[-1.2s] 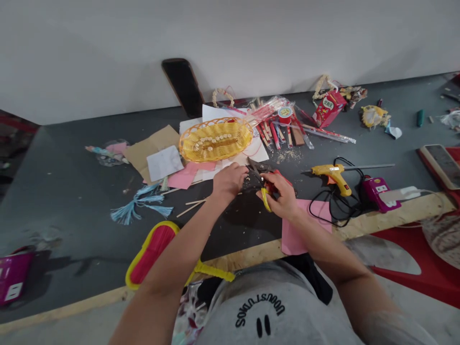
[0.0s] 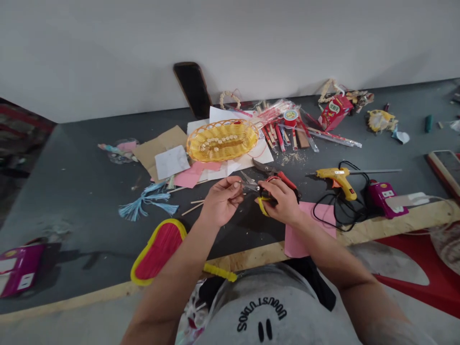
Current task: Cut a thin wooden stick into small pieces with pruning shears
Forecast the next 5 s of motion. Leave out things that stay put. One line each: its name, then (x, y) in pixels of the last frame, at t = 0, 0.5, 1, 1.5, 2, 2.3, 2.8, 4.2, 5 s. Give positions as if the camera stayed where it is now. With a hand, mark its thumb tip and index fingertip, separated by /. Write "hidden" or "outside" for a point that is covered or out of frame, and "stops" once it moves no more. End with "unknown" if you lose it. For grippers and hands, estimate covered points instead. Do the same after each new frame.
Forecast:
left hand: (243, 185)/(238, 181) (248, 187)/(242, 186) (248, 187)/(242, 189) (247, 191)/(240, 192) (247, 188)/(241, 194) (248, 193)/(240, 194) (246, 198)/(240, 198) (238, 177)/(242, 178) (244, 182)/(240, 181)

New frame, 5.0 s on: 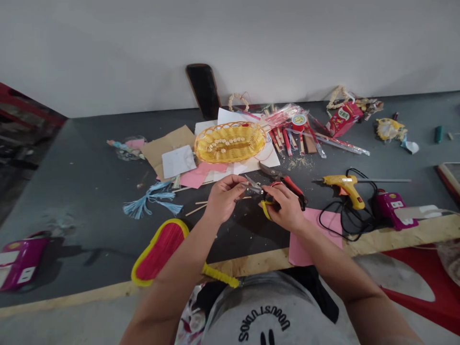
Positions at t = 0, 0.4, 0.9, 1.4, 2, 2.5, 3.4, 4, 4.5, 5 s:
yellow and red handled scissors: (264, 195) (263, 196) (263, 197) (263, 198) (263, 199) (299, 174) (332, 148) stops
pruning shears: (278, 177) (278, 177) (278, 177) (278, 177) (278, 177) (278, 177) (278, 177) (281, 177) (306, 165) (296, 161)
thin wooden stick: (205, 205) (205, 205) (205, 205) (205, 205) (205, 205) (205, 205) (205, 205) (216, 200) (204, 194) (204, 186)
left hand: (251, 185)/(246, 184) (254, 191)/(248, 187) (253, 191)/(246, 188) (253, 193)/(242, 185) (254, 195)/(241, 186) (244, 190)/(247, 188) (242, 188)/(244, 190) (238, 187)/(237, 189) (233, 183)/(234, 185) (246, 189)/(248, 191)
right hand: (266, 202)/(260, 188) (265, 203)/(260, 189) (267, 203)/(260, 189) (264, 205)/(259, 191) (262, 207)/(257, 192) (302, 180)/(295, 163) (289, 176)/(284, 173) (283, 186)/(284, 183) (294, 180)/(299, 174) (286, 188)/(287, 176)

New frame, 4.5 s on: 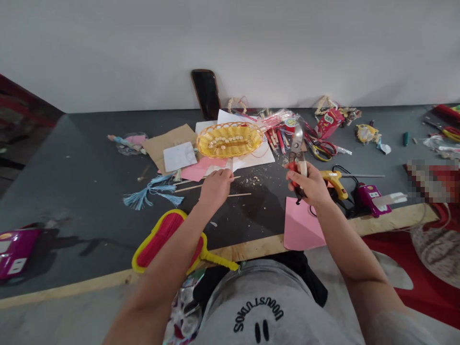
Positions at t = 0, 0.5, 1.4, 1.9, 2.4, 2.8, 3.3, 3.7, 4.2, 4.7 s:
pruning shears: (298, 158) (289, 153) (254, 177) (253, 179) (254, 178) (254, 177) (255, 179) stops
left hand: (231, 179)/(232, 180) (243, 183)/(245, 185) (237, 178)/(237, 181) (237, 179)/(237, 183) (238, 174)/(236, 175) (239, 177)/(238, 178) (240, 179)/(239, 181) (241, 180)/(240, 188) stops
right hand: (287, 172)/(291, 169) (281, 178)/(281, 168) (265, 190)/(258, 181) (267, 190)/(258, 184) (267, 193)/(257, 180) (266, 193)/(257, 180) (267, 193)/(260, 186) (266, 196)/(258, 170) stops

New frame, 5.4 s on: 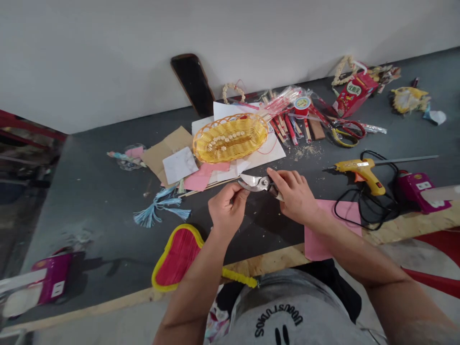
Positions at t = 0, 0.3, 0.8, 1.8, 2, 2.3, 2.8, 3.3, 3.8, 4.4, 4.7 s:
right hand: (284, 195)/(266, 170) (285, 197)/(265, 171) (285, 195)/(265, 173) (285, 196)/(264, 174) (284, 193)/(266, 170) (286, 197)/(265, 171) (286, 197)/(264, 175) (281, 193)/(272, 189) (280, 196)/(270, 185) (282, 196)/(272, 187) (282, 197)/(265, 171)

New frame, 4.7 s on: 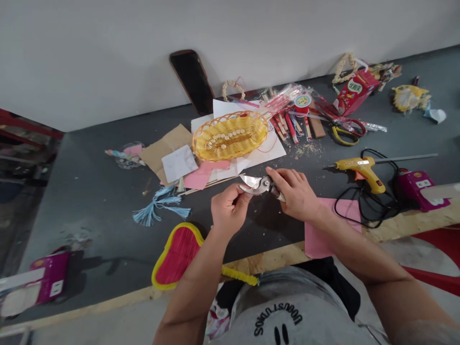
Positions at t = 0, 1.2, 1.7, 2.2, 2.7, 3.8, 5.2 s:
pruning shears: (266, 183) (265, 186) (265, 185) (266, 179) (277, 178) (311, 147) (308, 147)
small wooden stick piece: (246, 191) (248, 193) (248, 191) (248, 189) (250, 182) (256, 181) (245, 175)
left hand: (250, 190)/(253, 194) (254, 192)/(256, 196) (251, 190)/(255, 194) (246, 185)/(246, 188) (250, 183)/(251, 175) (252, 184)/(257, 179) (246, 180)/(250, 166)
right hand: (281, 195)/(265, 169) (285, 196)/(266, 169) (285, 196)/(264, 173) (283, 189)/(268, 168) (282, 185)/(272, 168) (298, 167)/(305, 157) (293, 170)/(295, 157)

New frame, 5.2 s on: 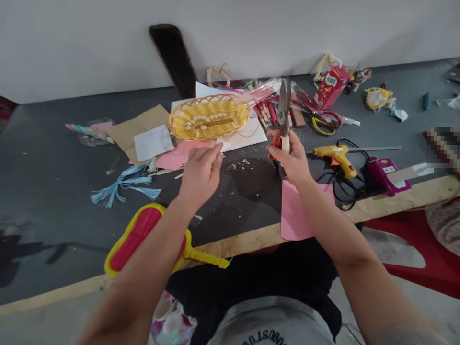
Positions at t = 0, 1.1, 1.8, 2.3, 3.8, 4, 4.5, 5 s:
pruning shears: (283, 125) (237, 165) (236, 165) (236, 167) (240, 172) (240, 169) (239, 169) (236, 170)
small wooden stick piece: (221, 153) (206, 168) (206, 168) (206, 170) stops
left hand: (221, 157)/(228, 146) (209, 168)/(212, 171) (210, 168)/(215, 172) (210, 168)/(214, 176) (212, 171)/(219, 179) (217, 172)/(219, 175) stops
right hand: (269, 148)/(272, 137) (252, 178)/(242, 170) (252, 177)/(241, 168) (250, 178)/(244, 160) (258, 181)/(241, 161) (258, 178)/(242, 158) (256, 180)/(245, 174) (249, 181)/(243, 163)

